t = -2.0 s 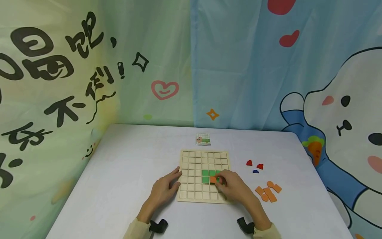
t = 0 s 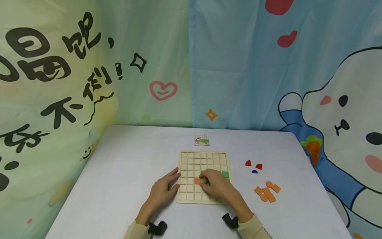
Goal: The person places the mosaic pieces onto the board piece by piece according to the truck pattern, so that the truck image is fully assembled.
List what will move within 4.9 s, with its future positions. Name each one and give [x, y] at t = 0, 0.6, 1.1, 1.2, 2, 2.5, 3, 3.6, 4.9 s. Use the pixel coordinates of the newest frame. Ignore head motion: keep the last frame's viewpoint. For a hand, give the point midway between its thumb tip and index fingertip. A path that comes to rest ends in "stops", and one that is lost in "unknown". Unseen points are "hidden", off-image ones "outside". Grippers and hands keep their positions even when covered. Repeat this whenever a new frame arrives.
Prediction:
right hand: [204, 180] [204, 180] [209, 180] [211, 180] [234, 181] [253, 183] [268, 185] [280, 188] [281, 188]

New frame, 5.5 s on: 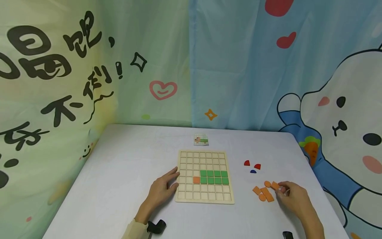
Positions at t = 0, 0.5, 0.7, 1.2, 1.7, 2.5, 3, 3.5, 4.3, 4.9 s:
orange square tile: [275, 186] [262, 182] [255, 181] [238, 178] [225, 178] [212, 179] [203, 179] [196, 180] [190, 179] [190, 179]
right hand: [280, 186] [267, 183] [260, 182] [244, 178] [230, 177] [217, 178] [209, 179] [202, 179] [197, 179] [196, 178]

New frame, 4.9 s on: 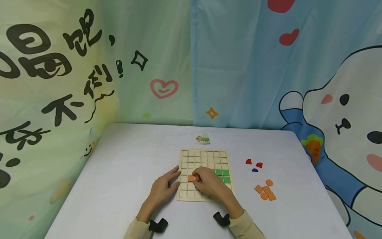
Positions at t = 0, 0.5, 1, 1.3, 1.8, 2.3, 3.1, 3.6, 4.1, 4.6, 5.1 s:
right hand: [198, 177] [198, 177] [198, 177] [200, 177] [217, 176] [240, 177] [264, 185] [273, 194] [274, 195] [276, 196] [278, 196]

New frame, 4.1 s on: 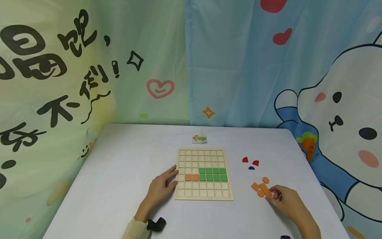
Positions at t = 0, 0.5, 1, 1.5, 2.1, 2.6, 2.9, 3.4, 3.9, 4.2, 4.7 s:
orange square tile: [268, 194] [269, 193] [270, 193] [271, 192] [257, 186] [246, 183] [238, 182] [225, 181] [212, 181] [206, 181] [198, 180]
right hand: [270, 193] [272, 193] [274, 193] [275, 192] [262, 186] [250, 183] [243, 182] [230, 180] [217, 181] [210, 180] [204, 179]

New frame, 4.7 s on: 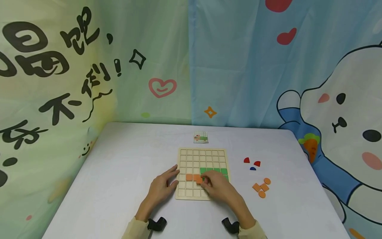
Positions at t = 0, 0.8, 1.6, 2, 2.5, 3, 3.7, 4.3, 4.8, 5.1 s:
orange square tile: [199, 180] [189, 178] [183, 177] stops
right hand: [205, 179] [195, 177] [189, 176] [189, 176] [189, 175] [191, 175] [216, 172] [241, 177] [259, 182] [269, 186]

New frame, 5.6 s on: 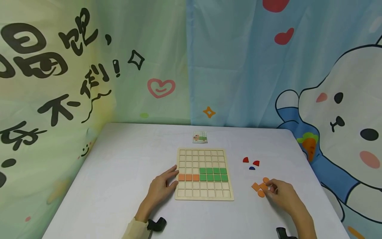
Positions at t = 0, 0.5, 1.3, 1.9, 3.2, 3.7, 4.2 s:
orange square tile: [264, 187] [265, 186] [266, 187] [264, 184] [227, 178] [214, 175] [206, 175]
right hand: [268, 186] [269, 186] [271, 187] [268, 184] [233, 177] [219, 175] [211, 174]

